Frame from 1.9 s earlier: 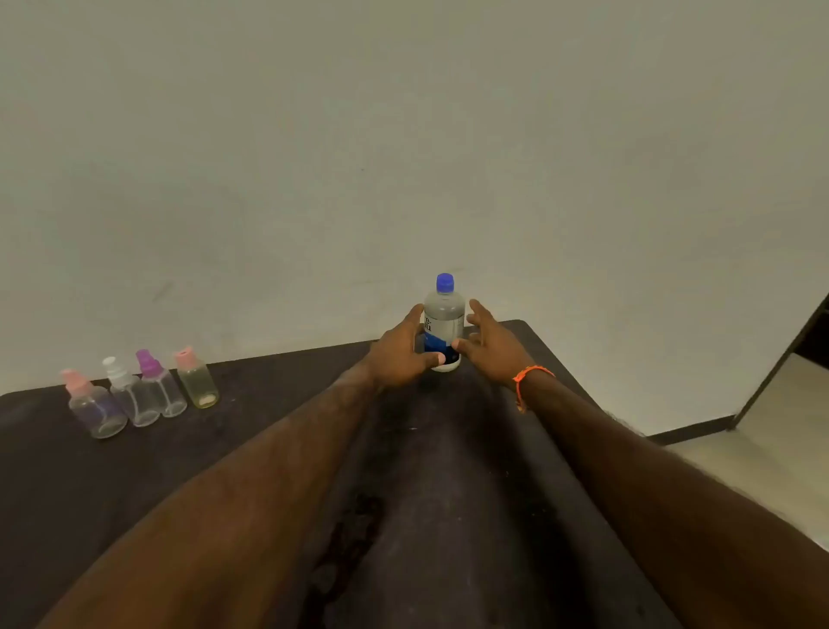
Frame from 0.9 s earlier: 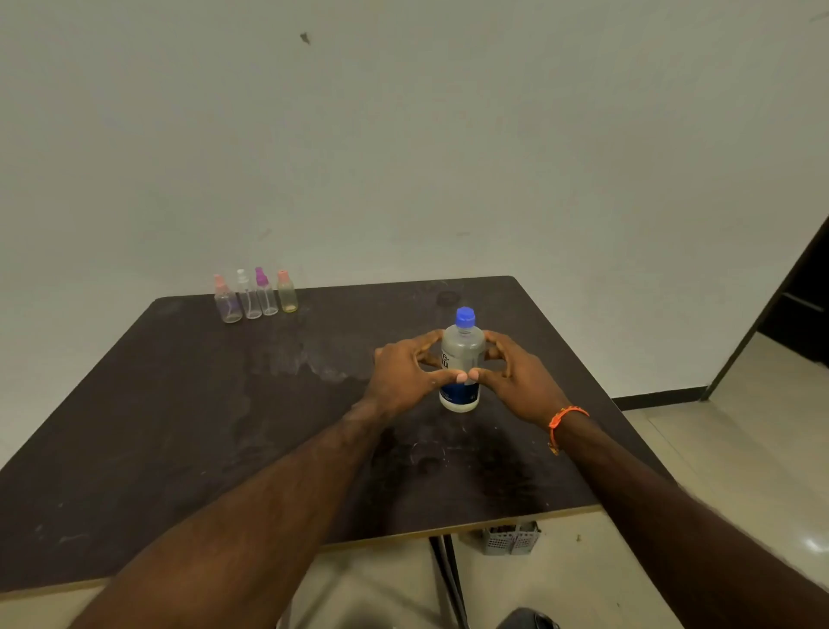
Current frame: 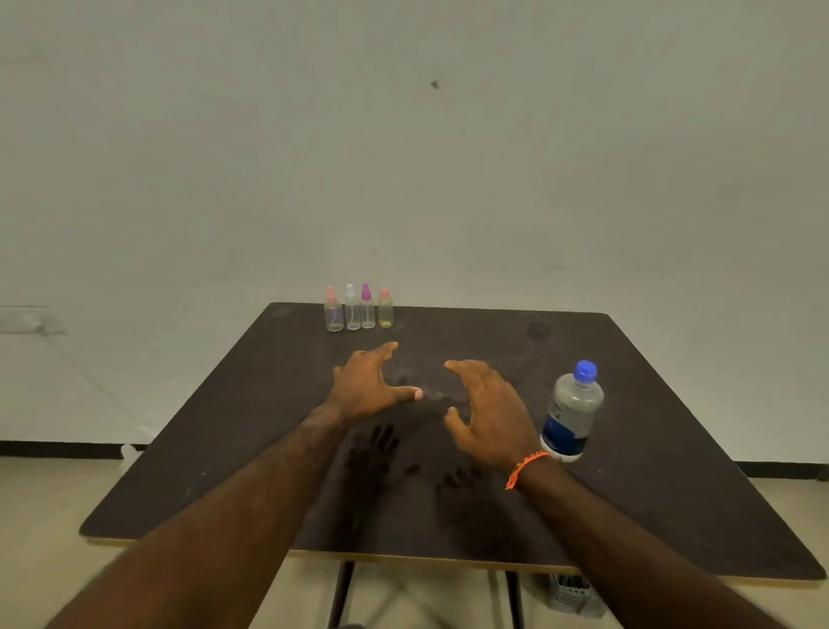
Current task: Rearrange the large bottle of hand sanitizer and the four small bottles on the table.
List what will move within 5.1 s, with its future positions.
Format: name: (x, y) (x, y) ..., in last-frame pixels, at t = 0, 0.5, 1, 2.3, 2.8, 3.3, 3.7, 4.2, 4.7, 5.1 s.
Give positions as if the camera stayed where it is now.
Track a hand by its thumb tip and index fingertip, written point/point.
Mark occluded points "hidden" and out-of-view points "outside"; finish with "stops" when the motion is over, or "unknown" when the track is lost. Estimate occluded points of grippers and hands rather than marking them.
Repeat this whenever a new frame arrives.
small yellowish bottle: (385, 314) (385, 314) (384, 311) (396, 411) (414, 420) stops
short pink cap: (385, 296) (385, 296) (382, 294) (396, 391) (418, 395) stops
small slim clear bottle: (368, 314) (368, 314) (368, 314) (372, 418) stops
purple spray nozzle: (367, 293) (367, 293) (366, 293) (371, 390) stops
small slim clear bottle: (352, 315) (352, 315) (353, 315) (353, 422) stops
white spray nozzle: (350, 293) (350, 293) (351, 294) (351, 391) stops
small clear bottle with pink sprayer: (333, 311) (333, 311) (337, 312) (326, 411) (328, 418) stops
left hand: (418, 385)/(387, 336) (344, 328)/(306, 299) (354, 319)/(349, 305) (352, 436)/(331, 382) (353, 430)/(298, 364) (478, 451)/(439, 370) (551, 487)/(515, 405) (576, 436)/(535, 370) (593, 436)/(554, 396) (591, 435)/(552, 395)
right hand: (445, 406)/(445, 360) (381, 330)/(399, 296) (367, 317)/(375, 297) (373, 435)/(385, 381) (412, 440)/(424, 397) (517, 471)/(519, 448) (606, 472)/(619, 434) (603, 433)/(599, 391) (609, 426)/(597, 389) (564, 377)/(578, 373)

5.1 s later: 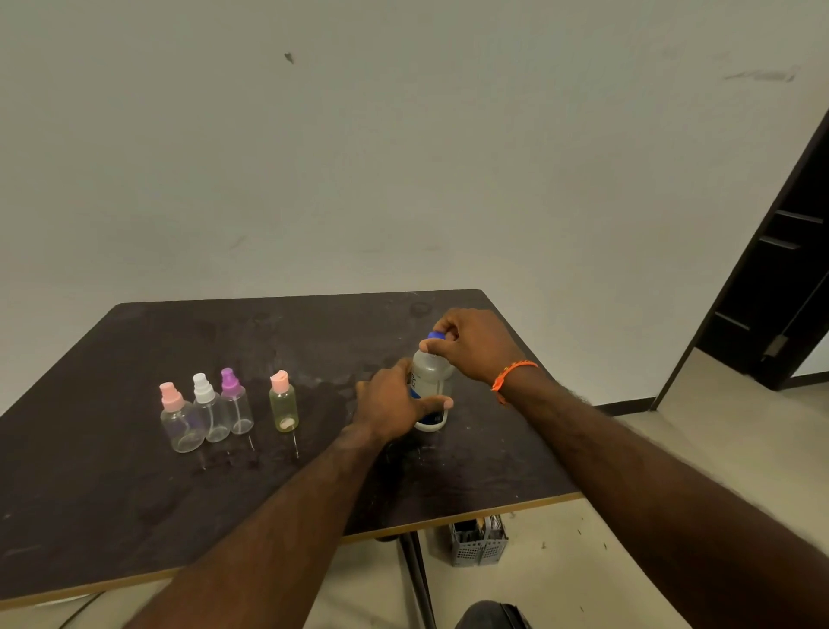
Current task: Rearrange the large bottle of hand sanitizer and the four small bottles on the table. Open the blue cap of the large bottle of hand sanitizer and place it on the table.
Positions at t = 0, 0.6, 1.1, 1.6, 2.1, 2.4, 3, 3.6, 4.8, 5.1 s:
large sanitizer bottle with blue label: (431, 384) (430, 385) (430, 385) (431, 385) (431, 385) (433, 385) (434, 384) (444, 360) (434, 361) (434, 361)
blue bottle cap: (437, 337) (435, 335) (436, 340) (435, 342) (447, 322) (506, 379) hidden hidden (502, 419) (502, 419)
left hand: (452, 393)/(421, 363) (452, 393)/(419, 365) (453, 395)/(420, 365) (452, 395)/(419, 365) (453, 394)/(420, 366) (453, 394)/(420, 366) (460, 397)/(425, 365) (459, 380)/(439, 356) (289, 391)/(275, 346) (282, 396)/(281, 352)
right hand: (423, 342)/(437, 338) (429, 339)/(433, 337) (438, 351)/(421, 345) (446, 351)/(425, 335) (444, 328)/(442, 311) (496, 388)/(499, 375) (468, 399)/(475, 359) (438, 357)/(450, 328) (339, 415)/(339, 379) (304, 424)/(300, 373)

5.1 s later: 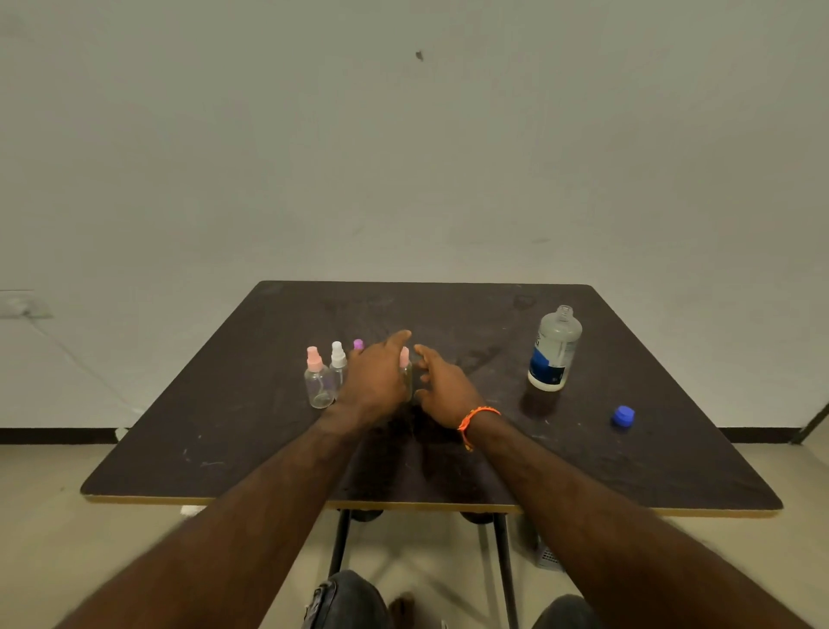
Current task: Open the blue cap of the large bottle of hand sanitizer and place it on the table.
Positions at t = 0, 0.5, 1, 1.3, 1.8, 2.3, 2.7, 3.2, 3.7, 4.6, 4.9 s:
small yellowish bottle: (407, 381) (455, 410) (464, 412) stops
short pink cap: (404, 355) (459, 382) (466, 381) (466, 383) (467, 381) (467, 383) (469, 385) (466, 385) (467, 380) (486, 365) (545, 393)
left hand: (403, 369)/(402, 329) (462, 404)/(462, 382) (468, 413)/(469, 385) (470, 412)/(470, 390) (475, 414)/(468, 394) (474, 414)/(470, 397) (472, 414)/(469, 399) (469, 414)/(467, 395) (470, 413)/(467, 395) (471, 415)/(465, 389) (475, 416)/(465, 388)
right hand: (420, 396)/(417, 350) (466, 405)/(460, 382) (453, 382)/(465, 378) (462, 382)/(459, 378) (464, 383)/(466, 373) (466, 388)/(463, 377) (474, 391)/(455, 382) (460, 396)/(447, 370) (458, 387)/(455, 355) (490, 367)/(489, 351) (539, 397)/(542, 388)

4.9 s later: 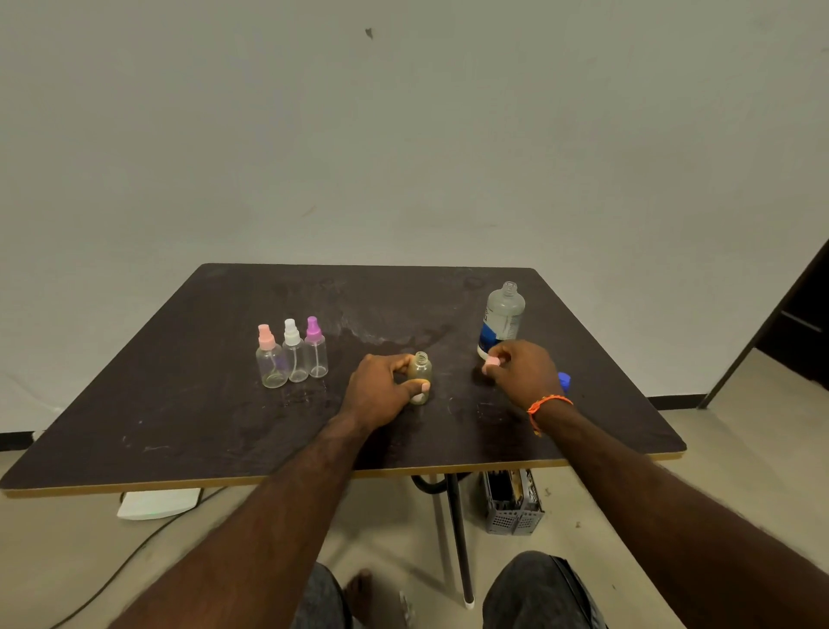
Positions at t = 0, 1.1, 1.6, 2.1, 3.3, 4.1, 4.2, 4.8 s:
small yellowish bottle: (418, 379) (398, 335) stops
short pink cap: (492, 363) (496, 383) stops
small slim clear bottle: (316, 358) (316, 358) (316, 358) (316, 358) (398, 385) stops
purple spray nozzle: (313, 328) (313, 328) (313, 328) (313, 328) (401, 354) stops
left hand: (428, 386)/(419, 361) (402, 343)/(399, 335) (390, 359)/(371, 319) (330, 387)/(328, 366) (410, 390)/(398, 380) (407, 388)/(392, 392) (406, 387)/(397, 386) (406, 390)/(389, 396)
right hand: (488, 367)/(490, 359) (401, 338)/(403, 321) (403, 331)/(415, 302) (324, 354)/(325, 311) (391, 364)/(402, 361) (396, 359)/(385, 342) (390, 355)/(391, 339) (395, 354)/(392, 349)

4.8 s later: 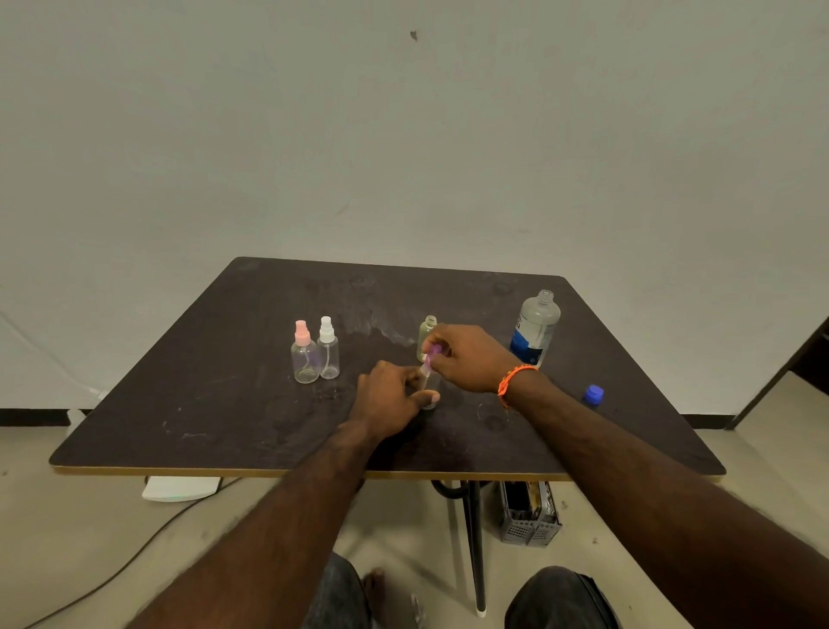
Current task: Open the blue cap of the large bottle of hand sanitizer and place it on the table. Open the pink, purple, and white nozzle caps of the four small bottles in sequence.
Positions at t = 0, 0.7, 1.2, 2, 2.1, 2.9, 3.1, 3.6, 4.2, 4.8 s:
small slim clear bottle: (429, 388) (435, 383) (435, 382) (418, 374) (414, 371) (397, 343) stops
purple spray nozzle: (434, 353) (497, 320) (562, 397) (549, 400) stops
small slim clear bottle: (329, 359) (329, 359) (329, 359) (329, 359) (329, 359) (329, 359) (329, 359) (329, 359) (346, 373) (405, 396)
white spray nozzle: (326, 329) (326, 329) (326, 329) (326, 329) (326, 329) (326, 329) (326, 329) (326, 329) (344, 344) (408, 368)
left hand: (438, 394)/(420, 398) (445, 392)/(434, 392) (442, 392)/(432, 397) (426, 384)/(409, 389) (421, 380)/(405, 385) (401, 364)/(385, 348) (389, 366)/(361, 332) (314, 358)/(298, 322) (321, 370)/(303, 314) (415, 408)/(407, 377)
right hand: (430, 358)/(426, 352) (494, 321)/(499, 332) (562, 393)/(569, 400) (456, 397)/(450, 376) (443, 394)/(434, 369) (423, 371)/(414, 347) (417, 367)/(407, 353) (340, 364)/(348, 327) (345, 370)/(350, 350) (407, 398)/(411, 374)

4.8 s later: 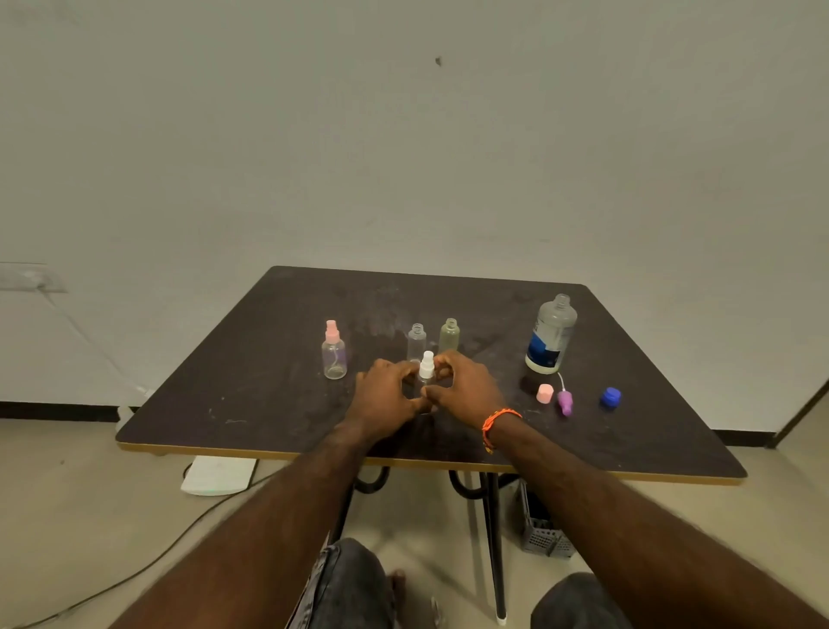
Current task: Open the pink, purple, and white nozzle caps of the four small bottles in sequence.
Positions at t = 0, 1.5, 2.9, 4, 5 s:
small slim clear bottle: (425, 392) (430, 388) (434, 385) (441, 384) (388, 348)
white spray nozzle: (427, 364) (436, 353) (459, 333) (580, 398) (574, 401)
left hand: (434, 402)/(426, 374) (442, 398)/(430, 388) (444, 397)/(433, 390) (450, 395)/(442, 384) (393, 364)/(376, 343)
right hand: (426, 392)/(431, 371) (434, 360)/(433, 362) (451, 335)/(451, 336) (581, 392)/(597, 400) (402, 371)/(398, 352)

